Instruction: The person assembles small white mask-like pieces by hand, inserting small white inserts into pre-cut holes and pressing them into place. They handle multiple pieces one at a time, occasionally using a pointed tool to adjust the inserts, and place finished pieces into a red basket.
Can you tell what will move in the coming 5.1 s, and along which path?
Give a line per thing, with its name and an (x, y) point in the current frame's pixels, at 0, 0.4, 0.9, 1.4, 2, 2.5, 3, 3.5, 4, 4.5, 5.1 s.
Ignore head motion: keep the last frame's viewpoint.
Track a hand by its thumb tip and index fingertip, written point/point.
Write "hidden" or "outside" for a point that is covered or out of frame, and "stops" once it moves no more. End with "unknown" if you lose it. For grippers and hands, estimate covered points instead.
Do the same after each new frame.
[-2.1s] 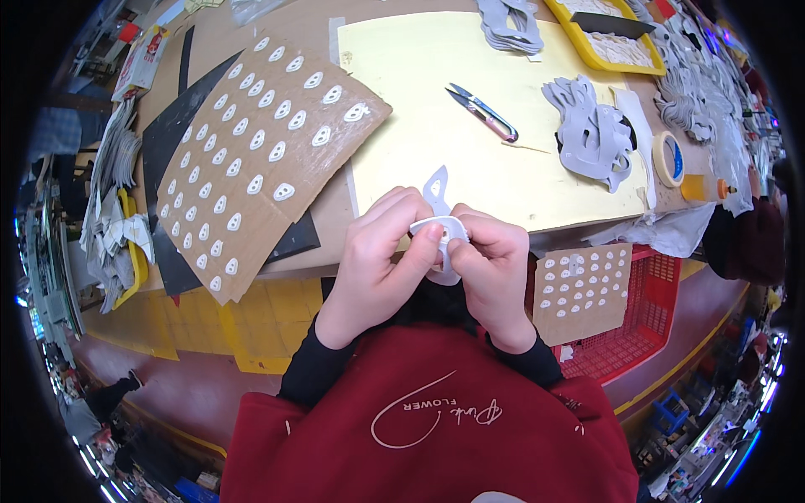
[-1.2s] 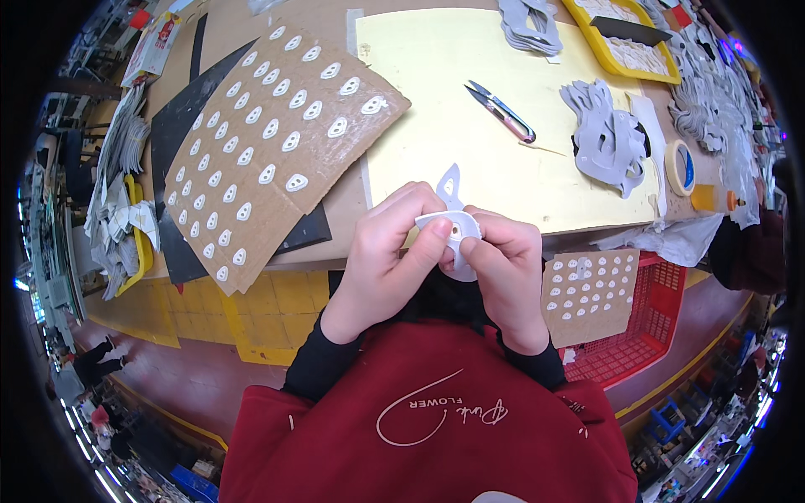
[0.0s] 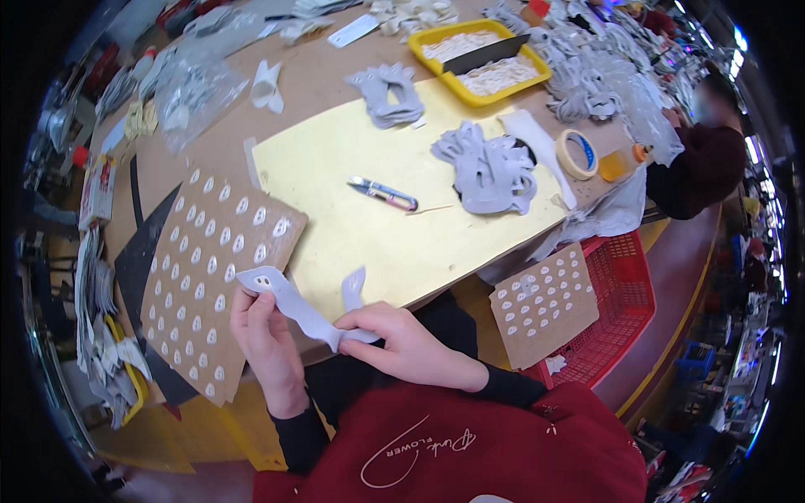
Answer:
gray fabric strip with white inserts: (314, 322) (436, 176) (397, 74) (382, 90) hidden hidden hidden hidden hidden hidden hidden
large cardboard sheet with white inserts: (216, 277) (216, 277) (216, 277) (215, 273) (544, 129) (637, 342) (602, 315) (597, 313) hidden hidden hidden
left hand: (270, 289)/(282, 276) (286, 324)/(295, 319) (182, 383)/(173, 370) (207, 370)/(189, 356) (120, 352)/(116, 335) (131, 215)/(136, 189) (143, 246)/(139, 215) unknown
right hand: (346, 350)/(338, 329) (429, 179)/(423, 180) (411, 88)/(419, 77) (278, 175)/(280, 182) (639, 247)/(629, 222) (614, 395)/(619, 386) (602, 346)/(602, 340) (603, 338)/(608, 338) (595, 198)/(611, 180) (234, 233)/(210, 217) (237, 220)/(221, 208)

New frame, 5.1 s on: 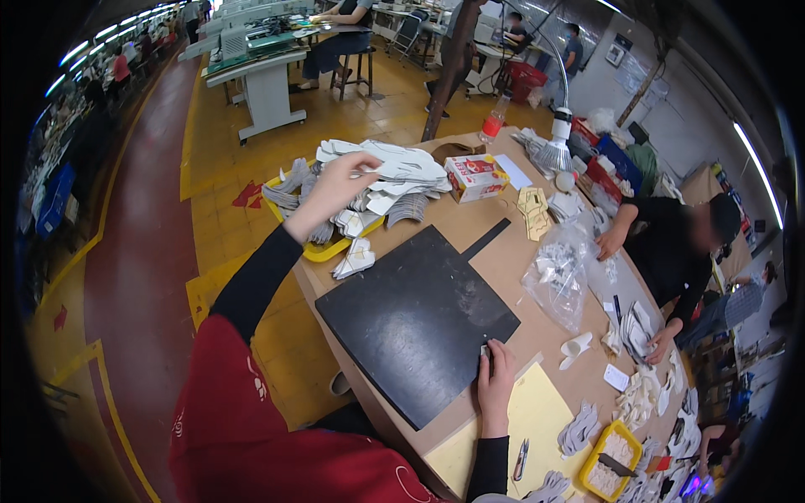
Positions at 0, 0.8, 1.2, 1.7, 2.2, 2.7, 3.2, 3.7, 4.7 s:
large stack of white shoe uppers: (390, 167) (363, 163) (403, 142) (528, 276) (504, 323) (484, 359) (468, 385) (452, 402) (447, 399)
thin bunch of white shoe uppers: hidden hidden (438, 196) (438, 196) (390, 169) (416, 118) (449, 231) (486, 399) (475, 416)
left hand: (376, 179)/(376, 166) (433, 170)/(429, 170) (429, 120)/(420, 112) (521, 341)/(536, 315) (385, 194)/(390, 187) (406, 110)/(410, 96) (430, 440)/(473, 427) (499, 330)/(503, 322) (456, 395)/(468, 353)
right hand: (485, 359)/(492, 343) (484, 355)/(487, 345) (485, 351)/(487, 341) (540, 353)/(535, 298) unknown

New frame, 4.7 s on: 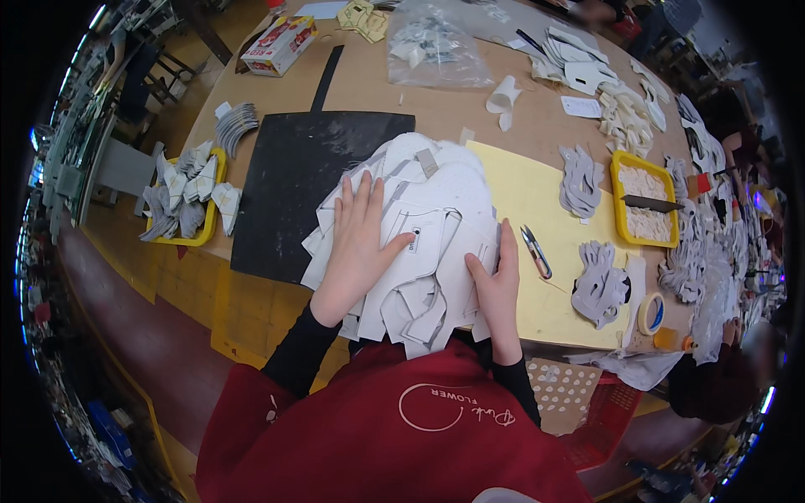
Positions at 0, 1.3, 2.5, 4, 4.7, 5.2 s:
large stack of white shoe uppers: (402, 245) (401, 235) (401, 235) (418, 239) (411, 238) (418, 256)
thin bunch of white shoe uppers: (434, 245) (438, 257) (242, 211) (276, 191) stops
left hand: (405, 235)/(381, 188) (370, 253)/(378, 241) (205, 193)/(213, 165) (376, 236)/(401, 220) (384, 321)/(418, 321) (396, 224)/(388, 184)
right hand: (473, 255)/(501, 222) (488, 278)/(501, 261) (472, 229)/(496, 203) (467, 306)/(473, 277) (490, 313)/(486, 311) (512, 369)/(498, 362)

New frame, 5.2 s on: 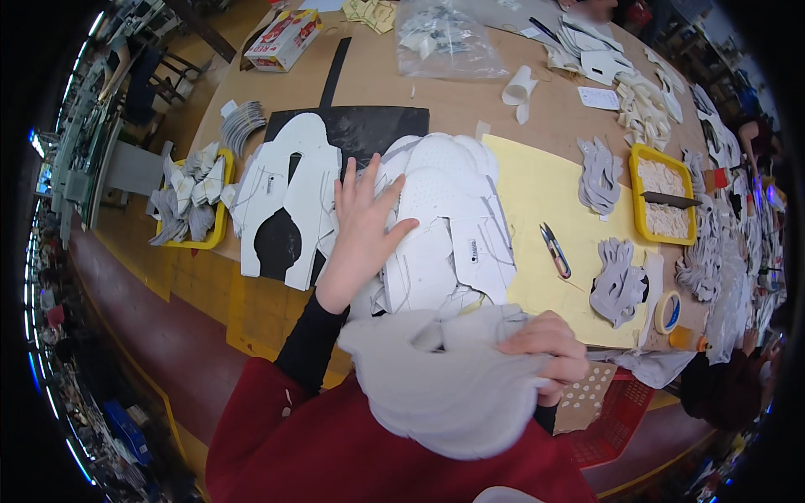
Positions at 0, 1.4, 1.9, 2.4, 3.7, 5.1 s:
left hand: (410, 223)/(402, 182) (420, 244)/(425, 222) (390, 195)/(372, 163) (416, 203)/(401, 179) (395, 196)/(391, 162) (405, 206)/(392, 173)
right hand: (530, 377)/(516, 368) (505, 329)/(514, 312) (497, 351)/(501, 333) (496, 359)/(498, 332) (493, 356)/(501, 331) (501, 351)/(503, 331)

